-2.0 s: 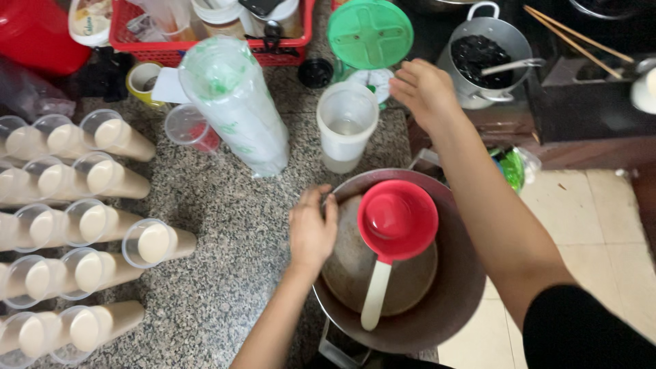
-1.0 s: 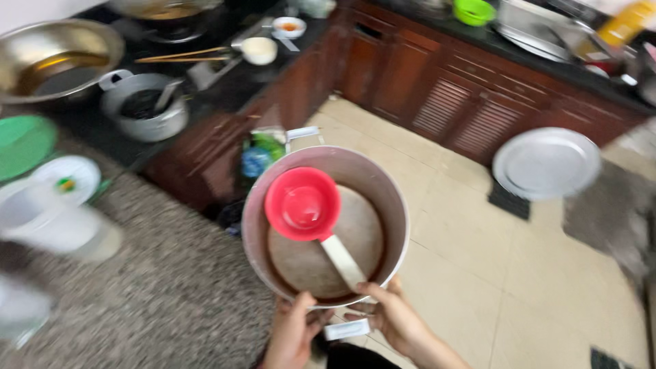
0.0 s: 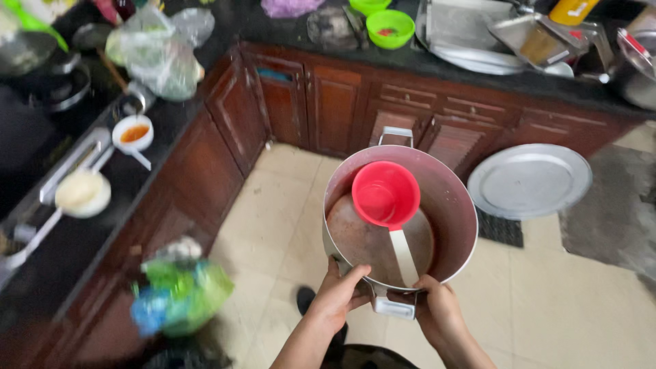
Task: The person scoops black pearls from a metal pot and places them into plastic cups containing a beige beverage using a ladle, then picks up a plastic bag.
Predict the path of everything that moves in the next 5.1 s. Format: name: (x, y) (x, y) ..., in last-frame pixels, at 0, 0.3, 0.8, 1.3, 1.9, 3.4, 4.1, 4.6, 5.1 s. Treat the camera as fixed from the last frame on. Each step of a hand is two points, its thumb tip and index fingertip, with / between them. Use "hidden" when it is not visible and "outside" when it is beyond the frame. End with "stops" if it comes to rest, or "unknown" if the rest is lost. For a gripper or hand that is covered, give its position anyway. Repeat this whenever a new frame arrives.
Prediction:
large aluminum pot: (400, 219) (372, 118) (355, 6) outside outside hidden hidden hidden hidden
red plastic scoop with white handle: (386, 200) (363, 114) (351, 8) outside outside hidden hidden hidden hidden
left hand: (366, 270)/(349, 252) (302, 174)/(290, 175) (280, 116)/(284, 120) (286, 90)/(288, 97) (267, 85)/(263, 86) outside outside outside outside
right hand: (418, 284)/(408, 279) (397, 193)/(395, 191) (369, 77)/(367, 77) (336, 22)/(335, 28) (291, 88)/(281, 97) outside outside (39, 345)/(63, 333) (2, 261)/(11, 255)

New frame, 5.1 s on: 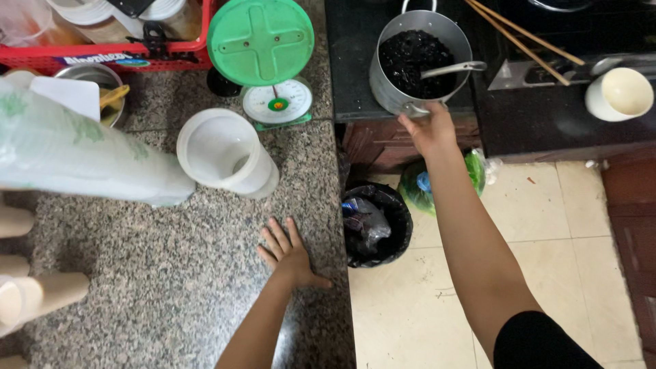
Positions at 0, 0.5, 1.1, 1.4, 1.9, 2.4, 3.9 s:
small metal pot of black pearls: (419, 64) (419, 147) outside (160, 364) (169, 339) (187, 321) (157, 337)
metal ladle: (446, 70) (452, 147) (253, 351) (214, 337) (216, 331) (170, 362) outside
left hand: (331, 289)/(284, 221) (332, 282)/(288, 219) outside outside/(164, 356) (186, 358)/(156, 329) (186, 324)/(178, 289) (130, 327)/(144, 298)
right hand: (427, 103)/(425, 97) (443, 199)/(444, 185) outside outside (236, 323)/(252, 309) outside/(195, 358) (211, 368)/outside

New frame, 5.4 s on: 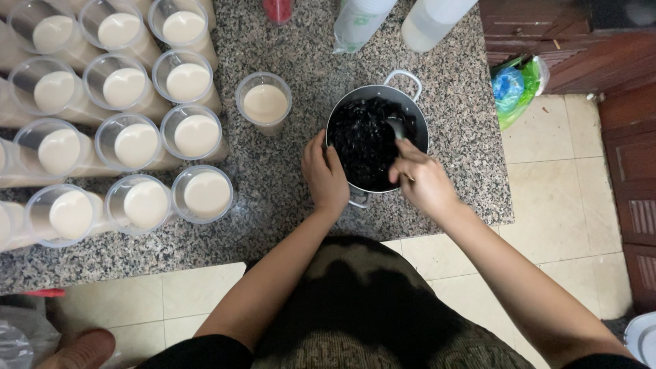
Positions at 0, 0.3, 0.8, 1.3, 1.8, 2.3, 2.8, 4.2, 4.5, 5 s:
small metal pot of black pearls: (376, 138) (377, 139) (374, 139) (379, 144) (362, 134) (348, 116) (348, 116) (340, 115) (335, 117) (323, 110)
metal ladle: (399, 133) (404, 180) (403, 134) (395, 165) (395, 138) (379, 131) (373, 135) (358, 124) stops
plastic cup of beige beverage: (264, 103) (264, 103) (264, 103) (264, 103) (264, 103) (264, 103) (267, 96) (236, 85) stops
left hand: (330, 147)/(323, 133) (329, 146)/(323, 133) (332, 148)/(321, 135) (342, 179)/(327, 166) (331, 167)/(321, 149) (319, 158)/(304, 157) (294, 112)/(237, 97) (325, 159)/(317, 149) (325, 164)/(318, 152) (324, 156)/(314, 148)
right hand: (407, 174)/(398, 179) (403, 188)/(394, 196) (421, 149)/(418, 156) (385, 164)/(379, 169) (417, 167)/(408, 163) (417, 138)/(408, 134) (407, 149)/(393, 146) (416, 152)/(398, 148) stops

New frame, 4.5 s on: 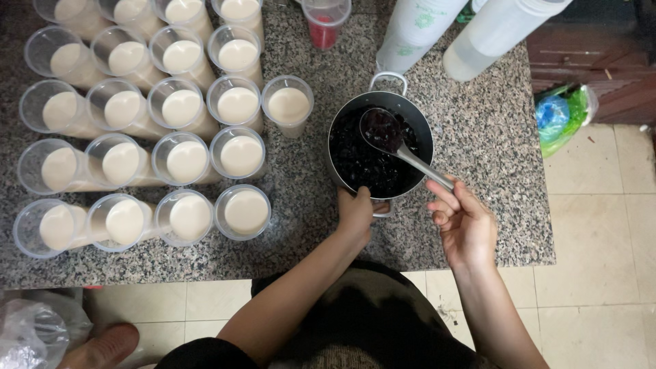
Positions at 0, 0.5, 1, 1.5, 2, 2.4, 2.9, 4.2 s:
small metal pot of black pearls: (380, 146) (369, 138) (363, 135) stops
metal ladle: (402, 151) (400, 150) (339, 123) (317, 116) (408, 143) (391, 157) (402, 143) (353, 102)
left hand: (364, 188)/(356, 175) (362, 180)/(352, 170) (325, 194)/(314, 173) (320, 196)/(313, 177) (319, 194)/(308, 173) (316, 193)/(305, 175) stops
right hand: (465, 185)/(445, 176) (464, 187)/(444, 177) (402, 149)/(387, 141) (348, 169)/(344, 147) (437, 172)/(427, 162) (434, 183)/(421, 175) (457, 178)/(438, 170) (384, 155)/(376, 141)

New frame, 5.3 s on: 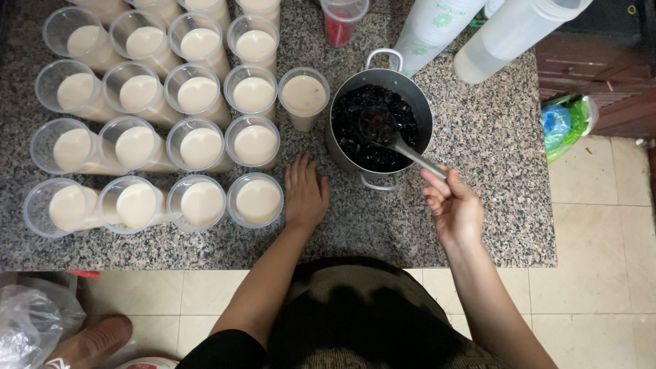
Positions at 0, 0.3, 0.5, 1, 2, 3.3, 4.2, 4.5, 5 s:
metal ladle: (400, 147) (407, 139) (404, 139) (348, 164) (344, 170) (394, 145) (378, 137) (308, 137) (279, 132)
right hand: (453, 174)/(434, 167) (467, 171)/(448, 162) (466, 169)/(447, 162) (421, 187)/(397, 182) (412, 194)/(391, 193) (447, 172)/(429, 167) (448, 163)/(427, 158) (379, 152)/(358, 150) (326, 187)/(318, 168)

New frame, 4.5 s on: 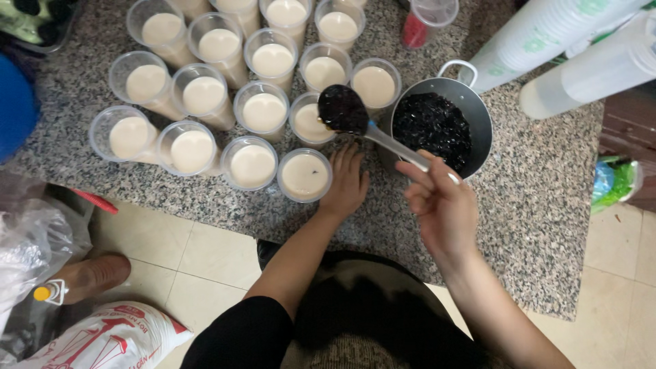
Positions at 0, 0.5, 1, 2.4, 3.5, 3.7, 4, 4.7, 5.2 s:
small metal pot of black pearls: (439, 130) (439, 130) (439, 130) (439, 130) (439, 130) (439, 130) (458, 114) (423, 133) (413, 136)
metal ladle: (372, 130) (350, 119) (416, 154) (397, 158) (429, 162) (482, 148) (490, 131) (417, 157) (438, 153)
left hand: (366, 173)/(359, 152) (366, 174)/(360, 153) (359, 171)/(358, 151) (354, 172)/(338, 139) (374, 176)/(371, 127) (411, 166)/(418, 114) (415, 167)/(438, 123) (389, 166)/(387, 131) (366, 159)/(348, 136)
right hand: (443, 160)/(420, 153) (385, 183)/(380, 163) (484, 195)/(462, 185) (412, 179)/(406, 169) (480, 195)/(458, 186) (528, 192)/(510, 177) (510, 157)/(501, 148) (469, 182)/(449, 176) (506, 186)/(481, 180)

